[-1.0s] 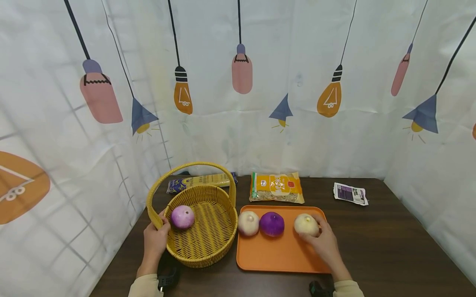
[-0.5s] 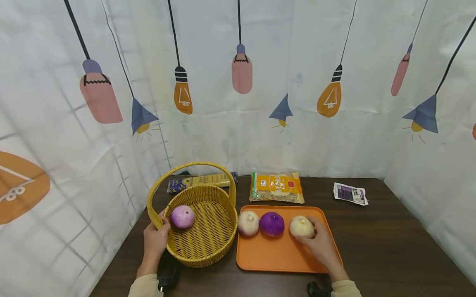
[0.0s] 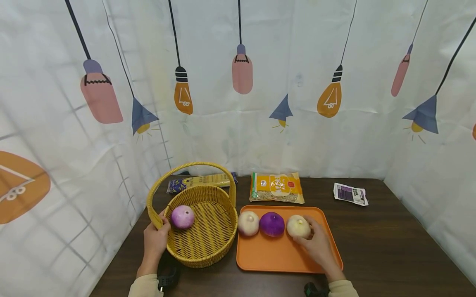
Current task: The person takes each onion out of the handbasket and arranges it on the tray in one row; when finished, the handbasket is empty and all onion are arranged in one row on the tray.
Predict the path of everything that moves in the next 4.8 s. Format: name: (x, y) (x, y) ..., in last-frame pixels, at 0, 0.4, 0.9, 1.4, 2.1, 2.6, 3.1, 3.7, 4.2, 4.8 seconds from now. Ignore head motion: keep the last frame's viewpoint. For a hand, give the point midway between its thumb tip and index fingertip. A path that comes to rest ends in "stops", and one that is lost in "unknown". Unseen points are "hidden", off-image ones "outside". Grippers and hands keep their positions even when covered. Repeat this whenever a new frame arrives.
right hand: (294, 230) (294, 228) (294, 229) (294, 228) (298, 224) (298, 220) (265, 219) (210, 229) (191, 230) (181, 219)

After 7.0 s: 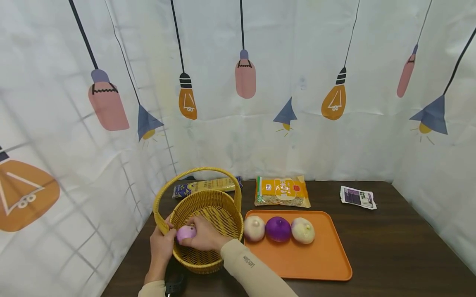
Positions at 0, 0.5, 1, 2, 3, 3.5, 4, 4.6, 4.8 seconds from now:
purple onion: (187, 236) (186, 240) (186, 243) (202, 233) (227, 236) (245, 232) (259, 233) (277, 232) (285, 232)
right hand: (175, 237) (173, 243) (175, 246) (188, 232) (215, 235) (237, 233) (250, 234) (269, 233) (276, 233)

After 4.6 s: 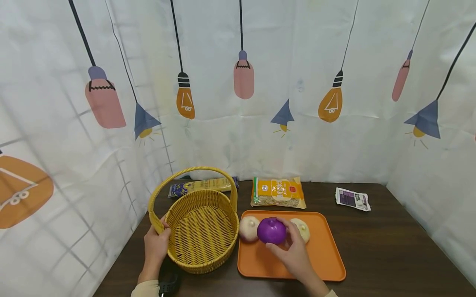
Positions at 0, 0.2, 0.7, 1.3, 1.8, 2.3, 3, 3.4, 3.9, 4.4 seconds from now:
purple onion: (272, 232) (280, 233) (304, 225) (321, 223) (331, 223) (334, 228) (329, 231) (325, 232) stops
right hand: (264, 234) (272, 234) (298, 226) (315, 224) (324, 223) (329, 225) (324, 231) stops

